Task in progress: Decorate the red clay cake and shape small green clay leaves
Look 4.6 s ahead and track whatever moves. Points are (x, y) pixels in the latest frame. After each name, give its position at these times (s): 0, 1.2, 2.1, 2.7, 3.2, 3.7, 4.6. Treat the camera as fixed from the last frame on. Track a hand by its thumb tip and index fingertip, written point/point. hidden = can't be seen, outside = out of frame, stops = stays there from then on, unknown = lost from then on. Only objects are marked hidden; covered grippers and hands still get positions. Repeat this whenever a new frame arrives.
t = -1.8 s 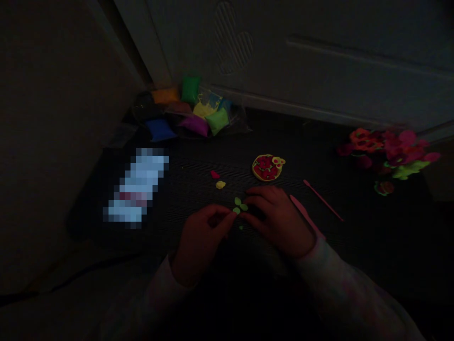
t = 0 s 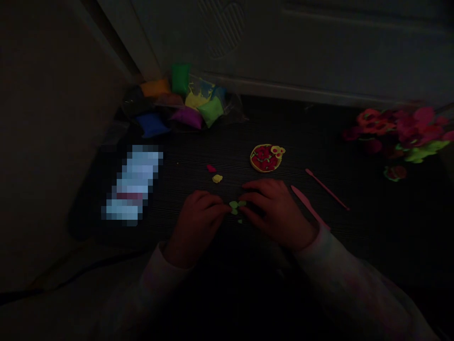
green clay leaf cluster: (236, 207) (232, 200) (234, 209) (245, 205) (245, 211) stops
left hand: (224, 211)/(231, 209) (229, 198)/(226, 200) (231, 209)/(229, 206) (240, 209)/(242, 206) (239, 215)/(244, 207) (240, 216)/(242, 211) (236, 212)/(238, 208)
right hand: (244, 210)/(239, 201) (252, 204)/(247, 202) (241, 211)/(239, 210) (246, 209)/(243, 209) (247, 210)/(244, 214) (245, 212)/(244, 215) (247, 211)/(242, 207)

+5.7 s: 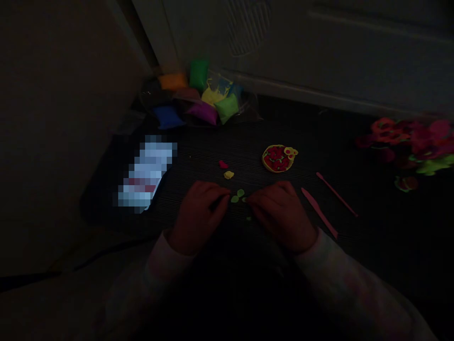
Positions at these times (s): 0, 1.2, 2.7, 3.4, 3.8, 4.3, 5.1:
green clay leaf cluster: (239, 196) (239, 196) (233, 191) (236, 189) (242, 192) (247, 191) (245, 191)
left hand: (228, 199)/(231, 193) (233, 204)/(237, 197) (232, 201)/(235, 196) (234, 193)/(233, 173) (236, 192)/(236, 171) (244, 194)/(237, 170) (247, 193)/(237, 168)
right hand: (252, 206)/(245, 204) (249, 207)/(243, 204) (254, 204)/(250, 199) (250, 192)/(246, 189) (249, 197)/(247, 185) (248, 199)/(247, 193) (250, 200)/(243, 193)

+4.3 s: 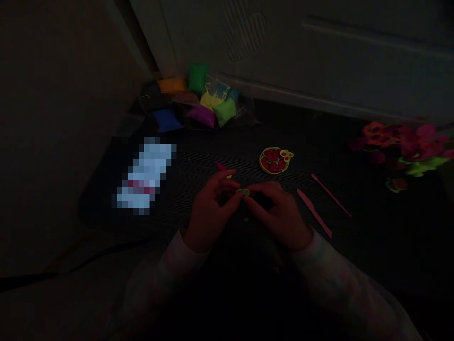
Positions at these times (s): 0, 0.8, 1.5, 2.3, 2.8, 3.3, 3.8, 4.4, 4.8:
left hand: (242, 195)/(235, 172) (245, 195)/(235, 170) (241, 190)/(232, 172) (249, 195)/(242, 177) (250, 195)/(243, 177) (250, 197)/(242, 173) (246, 194)/(238, 173) (232, 195)/(234, 186) (246, 227)/(249, 214)
right hand: (246, 200)/(244, 195) (247, 202)/(241, 195) (247, 201)/(242, 191) (250, 197)/(249, 191) (251, 197)/(248, 193) (253, 193)/(251, 193) (250, 196)/(247, 194) (250, 195)/(251, 197) (264, 186)/(261, 186)

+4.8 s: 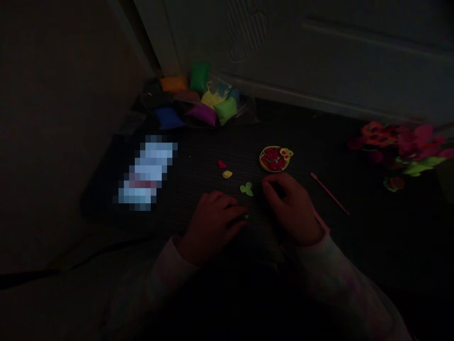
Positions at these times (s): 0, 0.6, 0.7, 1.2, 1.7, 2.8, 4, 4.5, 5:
small green clay piece: (246, 217) hidden hidden hidden (263, 278) (229, 278) (228, 273) hidden hidden
left hand: (245, 223)/(248, 211) (243, 213)/(237, 207) (240, 211)/(238, 199) (266, 255)/(258, 256) (254, 240)/(262, 253) (201, 190)/(247, 181) (201, 192)/(249, 185) (187, 186)/(229, 180) (185, 182)/(212, 184)
right hand: (264, 184)/(260, 184) (281, 186)/(274, 184) (289, 199)/(283, 194) (269, 274)/(267, 255) (261, 273)/(253, 264) (232, 298)/(225, 262) (230, 293)/(223, 258) (264, 227)/(261, 220) (265, 233)/(267, 211)

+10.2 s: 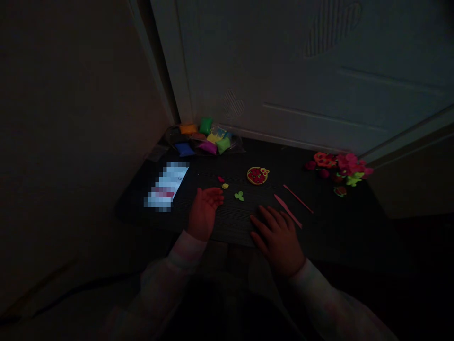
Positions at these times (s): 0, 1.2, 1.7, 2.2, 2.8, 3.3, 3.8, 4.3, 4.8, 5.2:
small green clay piece: hidden (247, 219) (247, 219) (250, 218) (254, 217) (256, 224) (258, 222) (255, 220) stops
left hand: (199, 187)/(217, 190) (226, 198)/(228, 196) (233, 214)/(237, 213) (235, 214)/(237, 212) (251, 222)/(251, 218) (253, 225)/(256, 222) (254, 227)/(255, 221) (249, 223)/(251, 220) stops
right hand: (254, 233)/(250, 218) (265, 235)/(259, 219) (249, 224)/(247, 215) (246, 216)/(243, 215) (259, 219)/(250, 216) (258, 231)/(254, 222) (260, 226)/(255, 222) (257, 225)/(255, 220) (262, 225)/(257, 221) (255, 224)/(253, 224)

